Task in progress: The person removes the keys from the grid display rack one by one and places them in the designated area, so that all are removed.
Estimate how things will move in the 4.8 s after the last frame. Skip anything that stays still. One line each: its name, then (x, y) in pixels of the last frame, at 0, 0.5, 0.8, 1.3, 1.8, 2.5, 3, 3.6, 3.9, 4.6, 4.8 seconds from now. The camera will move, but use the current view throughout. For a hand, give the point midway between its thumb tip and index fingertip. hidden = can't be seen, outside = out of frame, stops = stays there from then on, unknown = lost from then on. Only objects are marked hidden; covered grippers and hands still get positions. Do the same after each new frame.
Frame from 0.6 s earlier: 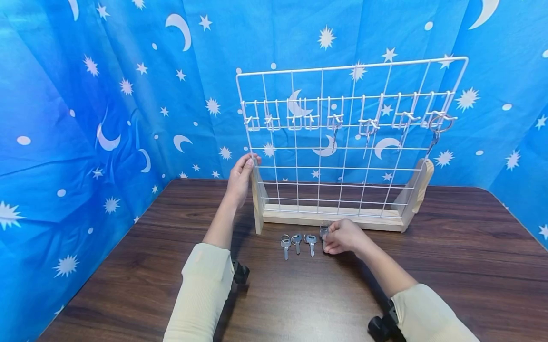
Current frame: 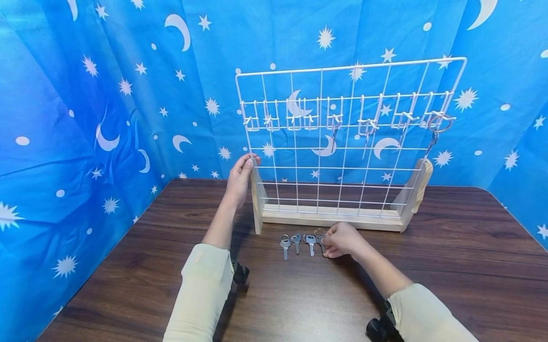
right hand: (326, 242) (328, 244) (328, 244) (328, 245) (328, 243) (333, 194) (337, 148) (334, 132) (335, 130) (334, 137) (334, 139)

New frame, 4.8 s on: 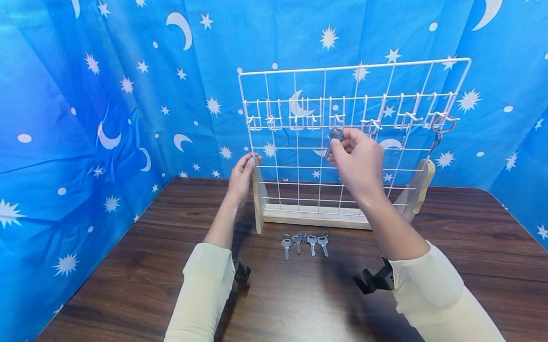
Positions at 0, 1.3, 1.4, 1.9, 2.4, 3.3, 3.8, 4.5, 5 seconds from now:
silver key with ring: (335, 139) (343, 163) (342, 167) (340, 183) (341, 197) (340, 225) (338, 237) (338, 242) (340, 244)
right hand: (336, 139) (343, 162) (344, 166) (343, 183) (343, 196) (343, 226) (343, 239) (345, 242) (346, 244)

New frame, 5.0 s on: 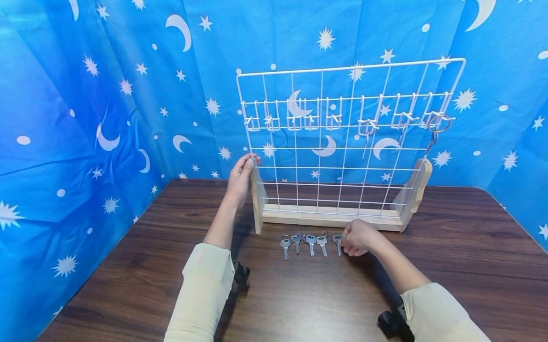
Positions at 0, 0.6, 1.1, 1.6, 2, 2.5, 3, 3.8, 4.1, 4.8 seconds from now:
right hand: (345, 244) (345, 245) (348, 235) (361, 199) (367, 166) (367, 142) (367, 137) (367, 141) (367, 141) (373, 138)

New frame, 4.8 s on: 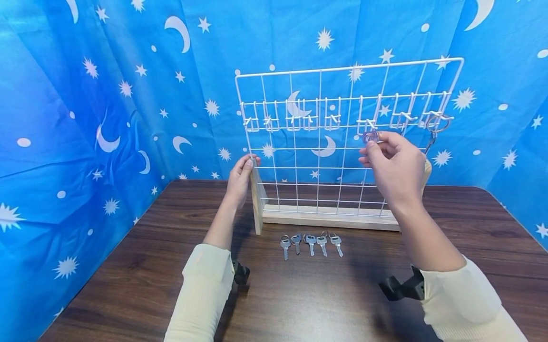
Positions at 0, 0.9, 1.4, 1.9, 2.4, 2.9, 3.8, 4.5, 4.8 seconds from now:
silver key with ring: (370, 143) (368, 167) (366, 180) (361, 192) (356, 208) (354, 221) (352, 242) stops
right hand: (372, 138) (372, 162) (369, 176) (363, 190) (359, 207) (357, 221) (357, 242) stops

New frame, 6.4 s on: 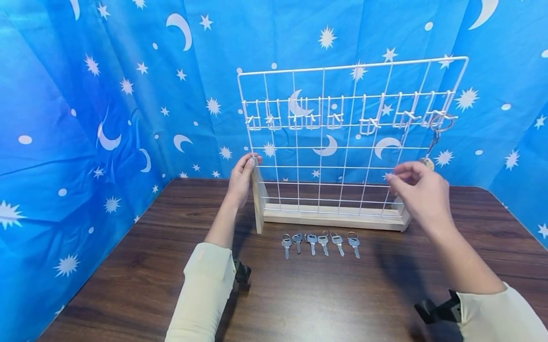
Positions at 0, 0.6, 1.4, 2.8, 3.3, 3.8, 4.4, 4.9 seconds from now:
silver key with ring: (404, 138) (404, 138) (403, 135) (412, 143) (412, 156) (398, 178) (393, 196) (385, 209)
right hand: (393, 173) (407, 130) (406, 128) (412, 139) (412, 153) (400, 176) (395, 194) (387, 206)

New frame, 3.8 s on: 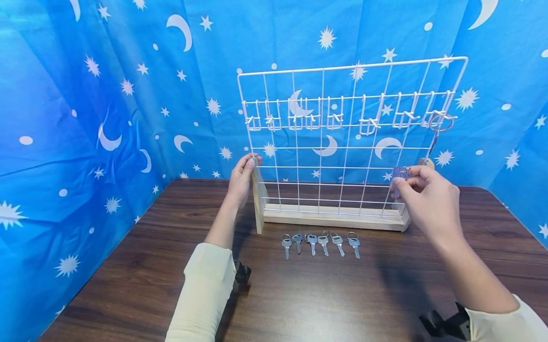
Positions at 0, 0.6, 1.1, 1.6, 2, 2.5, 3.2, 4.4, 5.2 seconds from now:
silver key with ring: (398, 179) (392, 196) (385, 209) (378, 219) (377, 224) (374, 226) (374, 238) (368, 244) (367, 245)
right hand: (400, 176) (395, 195) (387, 206) (381, 218) (379, 225) (377, 227) (376, 243) (374, 248) (373, 250)

